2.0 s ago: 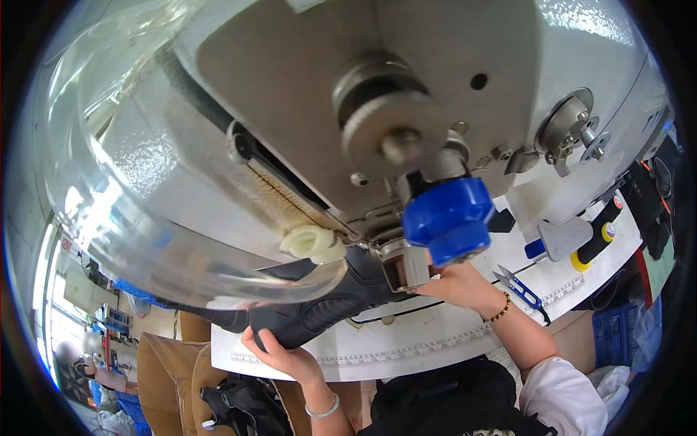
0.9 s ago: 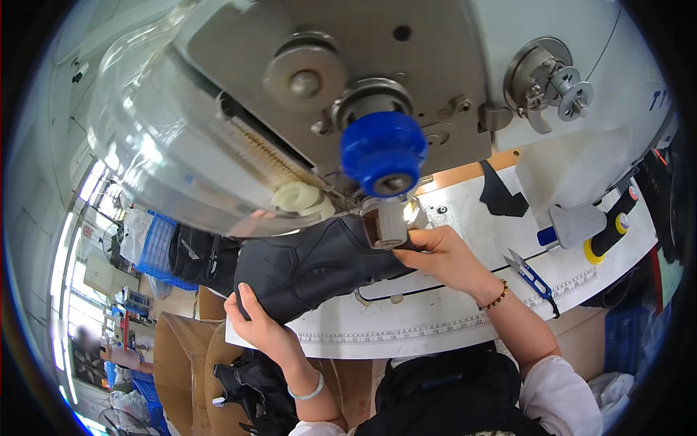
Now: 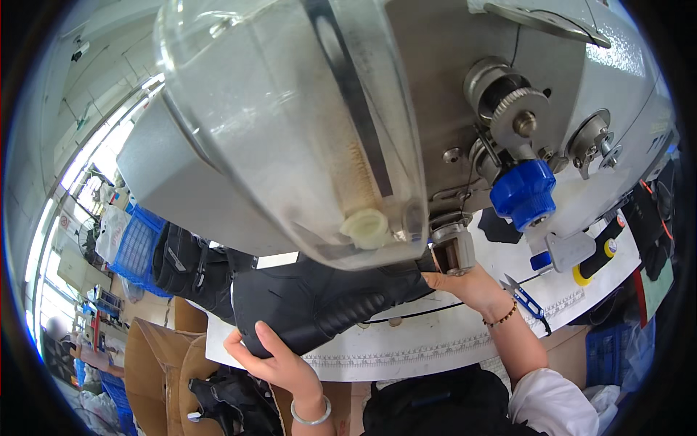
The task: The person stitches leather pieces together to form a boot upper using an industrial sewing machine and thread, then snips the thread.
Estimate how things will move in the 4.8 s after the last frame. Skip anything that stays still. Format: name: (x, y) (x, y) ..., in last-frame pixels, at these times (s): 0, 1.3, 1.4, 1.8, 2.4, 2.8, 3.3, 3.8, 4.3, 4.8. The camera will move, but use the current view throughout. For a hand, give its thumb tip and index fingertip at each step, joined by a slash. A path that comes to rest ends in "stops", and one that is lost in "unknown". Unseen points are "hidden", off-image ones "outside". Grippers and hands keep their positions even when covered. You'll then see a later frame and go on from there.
black leather boot with ribbed panels: (321, 296) (323, 287) (317, 289) (323, 272) (320, 265) (320, 265) (321, 266) stops
left hand: (258, 326)/(251, 328) (378, 304)/(374, 285) (382, 299)/(374, 285) (381, 293)/(374, 278) (384, 300)/(385, 267) (383, 300)/(390, 268) (385, 302)/(386, 268) (385, 300)/(384, 265) (384, 301)/(387, 266) (384, 302)/(392, 268)
right hand: (422, 276)/(407, 265) (407, 291)/(394, 285) (406, 293)/(393, 287) (402, 296)/(388, 288) (406, 286)/(400, 277) (410, 287)/(404, 281) (414, 279)/(405, 274) (417, 275)/(414, 277) (411, 285)/(407, 275) (414, 286)/(407, 275)

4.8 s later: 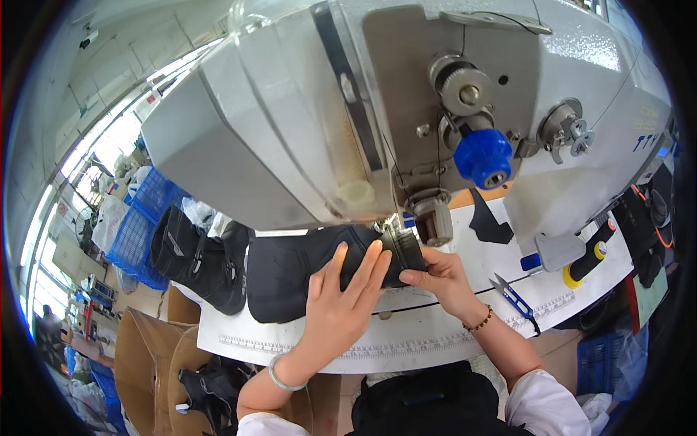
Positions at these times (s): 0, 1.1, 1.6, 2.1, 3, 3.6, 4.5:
black leather boot with ribbed panels: (310, 256) (323, 241) (318, 267) (314, 274) (315, 269) (318, 260) (316, 260)
left hand: (373, 291)/(382, 256) (359, 293)/(360, 260) (247, 279)/(248, 267) (254, 282)/(259, 275) unknown
right hand: (403, 276)/(397, 265) (404, 275)/(397, 264) (395, 275)/(383, 269) (397, 276)/(389, 272) (398, 267)/(399, 275) (395, 265)/(393, 269) (409, 267)/(413, 257)

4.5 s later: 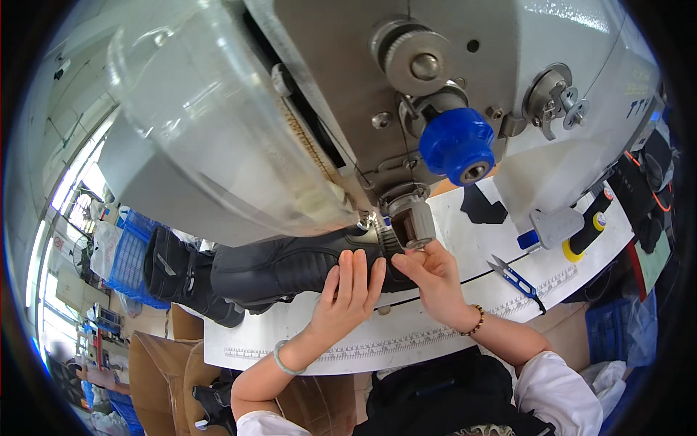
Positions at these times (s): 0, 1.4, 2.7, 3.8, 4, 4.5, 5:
black leather boot with ribbed panels: (305, 265) (302, 264) (291, 268) stops
left hand: (361, 278)/(378, 258) (376, 285)/(371, 253) stops
right hand: (401, 261)/(404, 250) (405, 250)/(419, 247) (406, 257)/(401, 253) (405, 254)/(396, 252) (404, 251)/(396, 250) (405, 253)/(396, 252) (396, 253)/(388, 256)

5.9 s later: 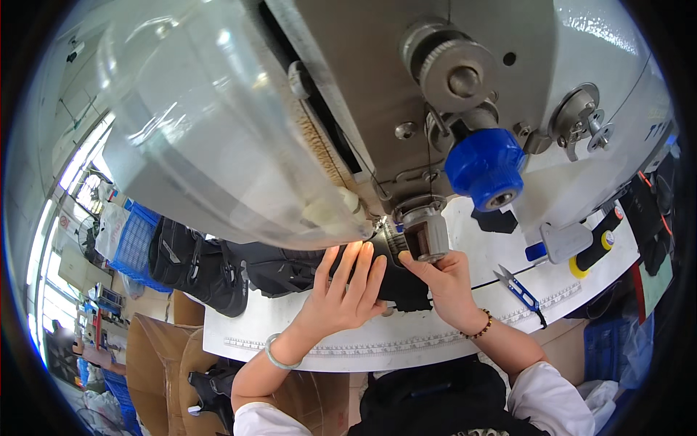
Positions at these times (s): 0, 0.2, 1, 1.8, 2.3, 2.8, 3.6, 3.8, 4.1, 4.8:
black leather boot with ribbed panels: (300, 267) (299, 263) (306, 282) (311, 268) (307, 281) (309, 265) (381, 267) (399, 282) (313, 263) (320, 265)
right hand: (406, 259)/(399, 257) (409, 256)/(401, 258) (419, 251)/(409, 253) (405, 275)/(396, 266) (412, 276)/(400, 256) (411, 275)/(398, 257) (414, 268)/(399, 256) (416, 273)/(402, 257) (416, 273)/(402, 253) (426, 271)/(409, 258)

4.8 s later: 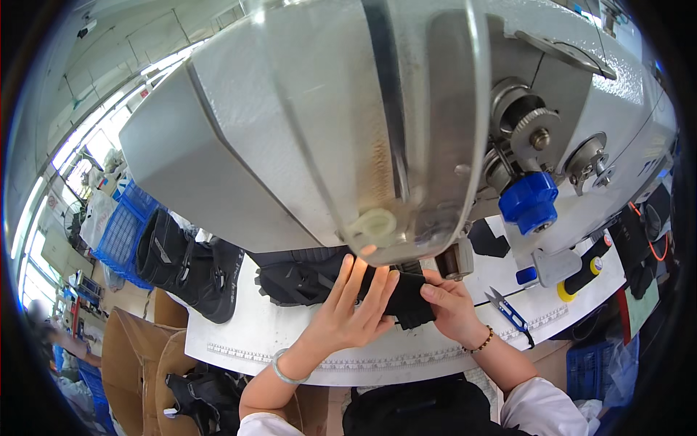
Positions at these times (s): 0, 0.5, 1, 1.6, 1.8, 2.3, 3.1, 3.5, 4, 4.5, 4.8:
left hand: (393, 312)/(389, 274) (392, 308)/(382, 273) (382, 298)/(403, 280) (380, 302)/(400, 285) (378, 299)/(398, 280) (377, 298)/(401, 276) (393, 283)/(397, 277) (393, 285)/(399, 278) (394, 289)/(403, 280) (391, 289)/(397, 285) (393, 294)/(394, 288)
right hand: (423, 289)/(406, 276) (422, 284)/(408, 276) (425, 295)/(412, 271) (421, 290)/(408, 272) (420, 287)/(409, 269) (413, 300)/(406, 293) (408, 300)/(412, 303) (415, 288)/(430, 298) (420, 291)/(435, 301) (418, 297)/(429, 306) (416, 299)/(426, 309)

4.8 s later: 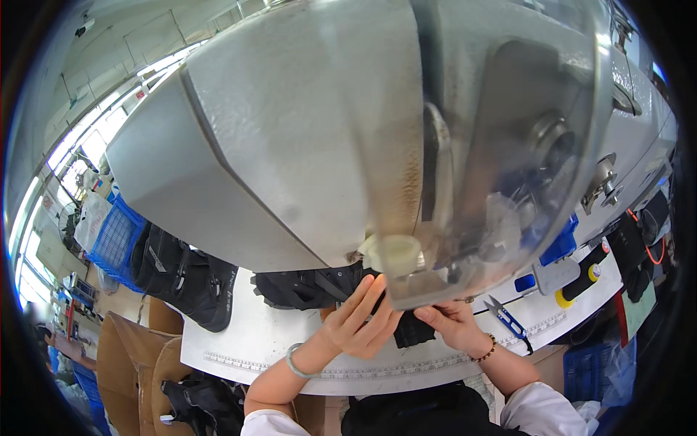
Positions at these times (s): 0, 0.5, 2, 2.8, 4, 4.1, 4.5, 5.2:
black leather boot with ribbed panels: (325, 287) (321, 285) (394, 321) (375, 319) (384, 275) (386, 270) (427, 289) (427, 298)
left hand: (394, 307)/(395, 301) (389, 307)/(387, 301) (379, 301)/(388, 291) (370, 298)/(380, 284) (383, 302)/(385, 281) (384, 300)/(386, 280) (375, 301)/(380, 290) (374, 288)/(374, 286)
right hand: (417, 312)/(426, 321) (414, 311)/(421, 319) (402, 239)/(395, 223) (421, 220)/(413, 216) (433, 221)/(419, 218) (435, 224)/(421, 219) (437, 217)/(422, 223) (439, 225)/(427, 235)

